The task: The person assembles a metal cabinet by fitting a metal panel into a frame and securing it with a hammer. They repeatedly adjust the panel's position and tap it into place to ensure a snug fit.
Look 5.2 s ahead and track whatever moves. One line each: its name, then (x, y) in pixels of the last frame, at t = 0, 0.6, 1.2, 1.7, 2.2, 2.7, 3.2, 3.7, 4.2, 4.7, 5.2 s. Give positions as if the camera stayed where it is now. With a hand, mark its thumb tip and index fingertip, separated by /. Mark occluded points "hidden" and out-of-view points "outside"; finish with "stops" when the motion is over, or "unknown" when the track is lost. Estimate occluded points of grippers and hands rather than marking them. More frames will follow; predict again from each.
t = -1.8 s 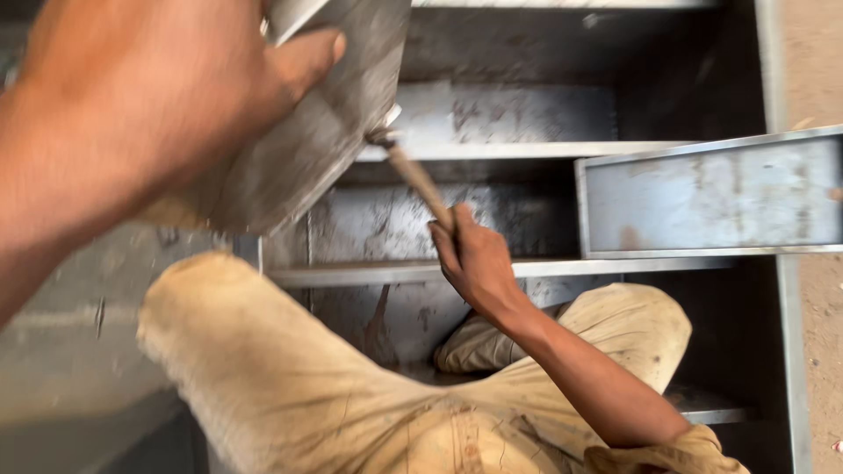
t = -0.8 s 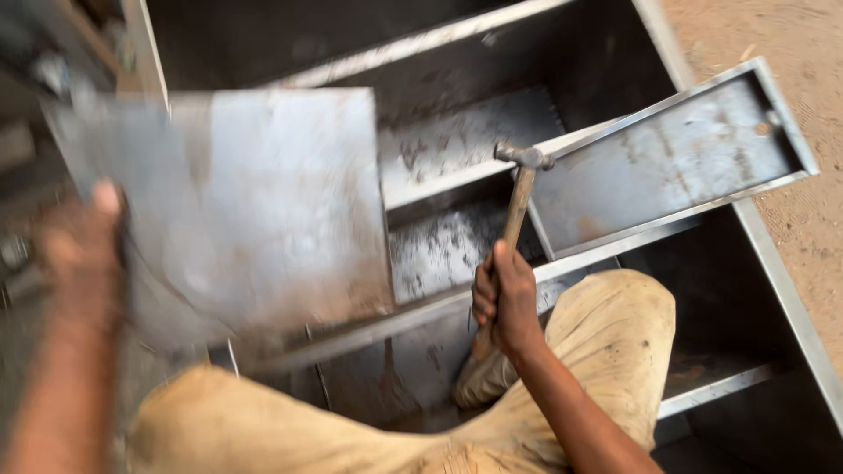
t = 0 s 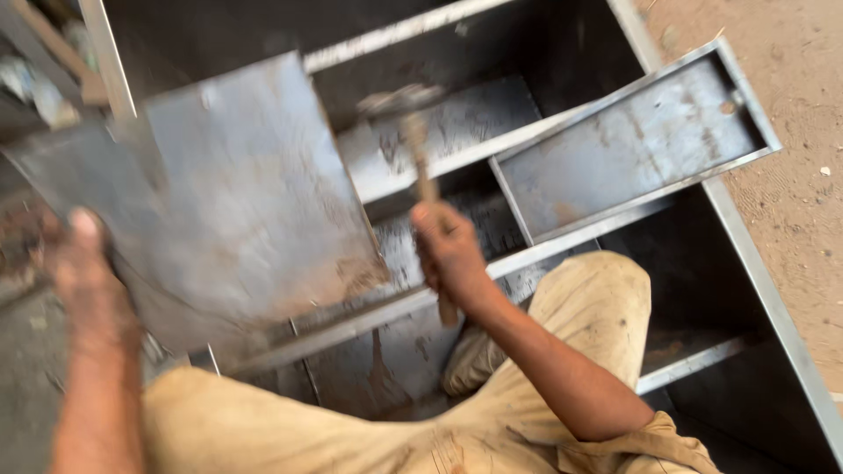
square sheet metal panel: (217, 211) (346, 265) (375, 320) (340, 301) (272, 282) (265, 293) stops
wooden-handled hammer: (425, 191) (521, 233) (519, 222) (511, 221) (498, 255) (423, 377) (417, 372) stops
small metal door with lock hole: (632, 145) (632, 145) (632, 145) (632, 145) (632, 145) (632, 145) (632, 145) (634, 145) (589, 157) (421, 229) (423, 229)
left hand: (86, 218)/(101, 202) (411, 184)/(372, 187) (400, 232)/(392, 243) (400, 255)/(384, 252) (367, 280)/(347, 275) (346, 239)/(298, 205) (344, 240)/(300, 207) (342, 234)/(299, 201) (317, 233)/(296, 211) stops
right hand: (422, 212)/(423, 231) (510, 236)/(513, 259) (513, 223)/(512, 245) (506, 220)/(502, 245) (488, 282)/(495, 286) (439, 396)/(433, 375) (446, 362)/(444, 353) (682, 188)/(676, 186) (610, 219)/(662, 199) (427, 296)/(409, 276) (360, 291)/(359, 267)

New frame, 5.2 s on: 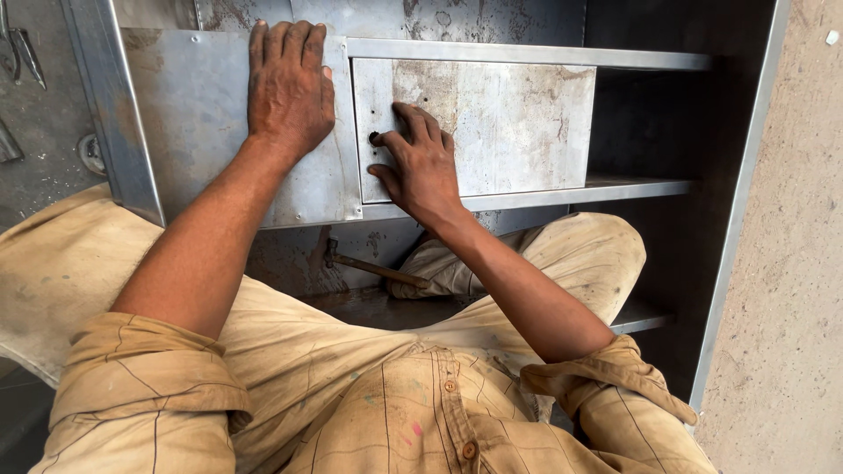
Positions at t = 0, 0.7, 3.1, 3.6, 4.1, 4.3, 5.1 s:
right hand: (371, 174)/(379, 145) (366, 171)/(377, 148) (365, 189)/(379, 150) (368, 191)/(385, 152) (365, 190)/(370, 149) (451, 182)/(459, 157) (645, 158)/(640, 170)

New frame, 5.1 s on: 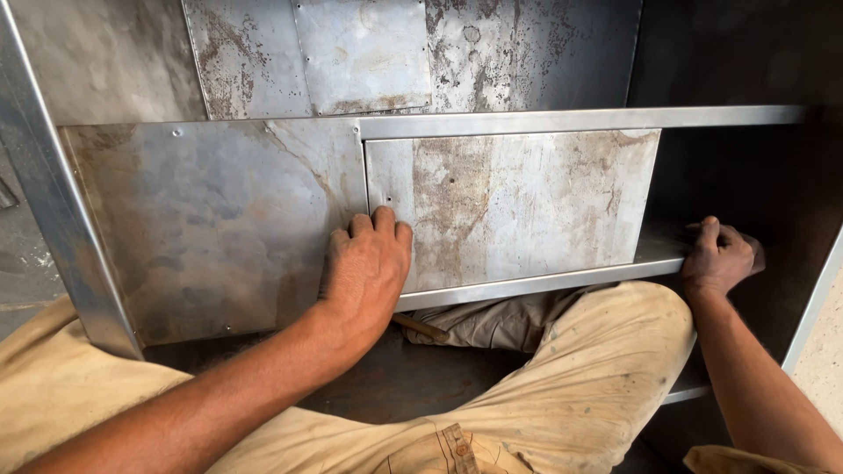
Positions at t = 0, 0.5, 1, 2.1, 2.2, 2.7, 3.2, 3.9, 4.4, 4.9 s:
small metal door with lock hole: (511, 208) (511, 213) (509, 203) (490, 217) (492, 221) (494, 219) (514, 212) stops
left hand: (376, 261)/(381, 238) (374, 249)/(376, 245) (367, 242)/(367, 247) (368, 288)/(359, 259) (370, 303)/(365, 265) (371, 289)/(363, 255) (354, 265)/(360, 240) (294, 165)/(270, 142) unknown
right hand: (709, 220)/(699, 228) (709, 226)/(699, 231) (709, 227)/(695, 241) (710, 226)/(694, 240) (710, 227)/(691, 239) (709, 225)/(691, 238) (708, 225)/(696, 231) (710, 223)/(694, 229) (522, 207)/(518, 208) (501, 208)/(507, 220)

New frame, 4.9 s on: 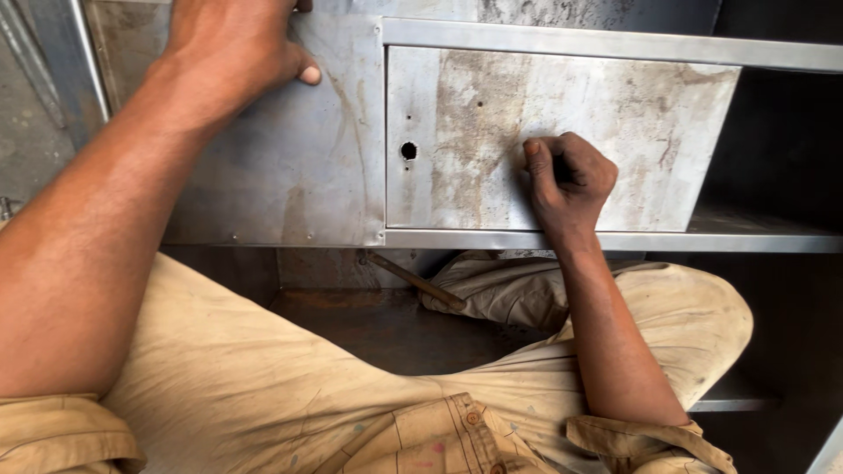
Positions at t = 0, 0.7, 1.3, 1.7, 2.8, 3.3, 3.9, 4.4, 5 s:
left hand: (317, 65)/(296, 16) (318, 70)/(283, 46) unknown
right hand: (531, 137)/(536, 155) (525, 132)/(531, 151) (526, 128)/(532, 150) (526, 132)/(534, 158) (533, 130)/(541, 155) (535, 130)/(537, 154) (480, 163)/(499, 143) (395, 226)/(400, 156) (393, 220)/(397, 156)

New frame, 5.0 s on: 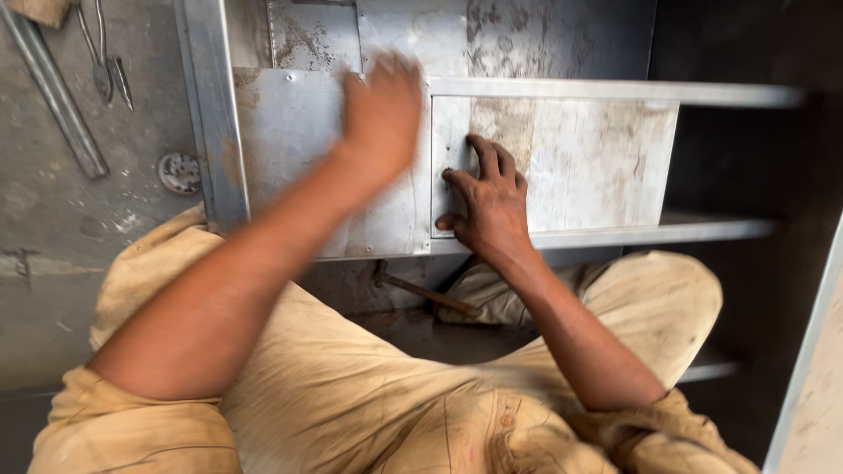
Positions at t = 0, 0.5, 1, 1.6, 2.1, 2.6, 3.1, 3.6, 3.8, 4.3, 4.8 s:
left hand: (407, 118)/(403, 54) (318, 71)/(302, 19) (362, 179)/(308, 54) (353, 179)/(308, 72) (352, 181)/(315, 64) (379, 191)/(353, 58) (380, 192)/(357, 63) (377, 190)/(356, 63) (378, 188)/(356, 61) (375, 190)/(349, 79) (360, 170)/(339, 130)

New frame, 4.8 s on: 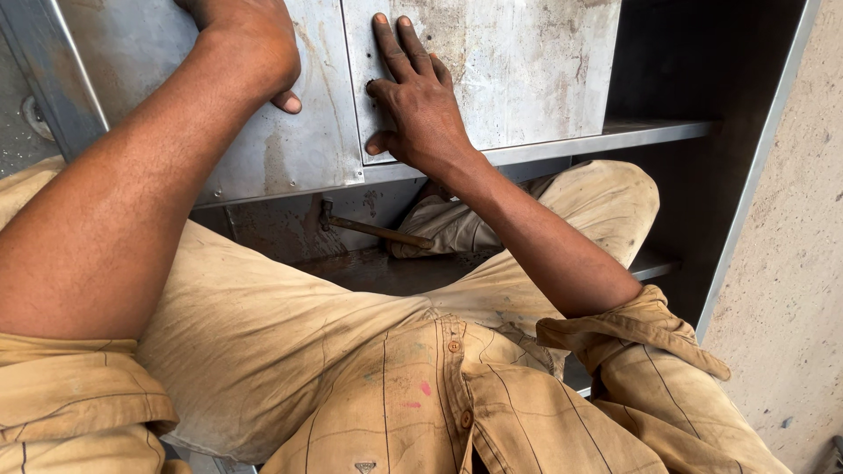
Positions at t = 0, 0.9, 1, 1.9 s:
small metal door with lock hole: (483, 72) (483, 72) (483, 72) (503, 69)
left hand: (277, 88)/(243, 40) (286, 95)/(249, 62) (288, 97)/(248, 59) (412, 8)/(430, 41)
right hand: (374, 152)/(372, 96) (378, 151)/(373, 96) (377, 149)/(372, 95) (500, 183)/(495, 177)

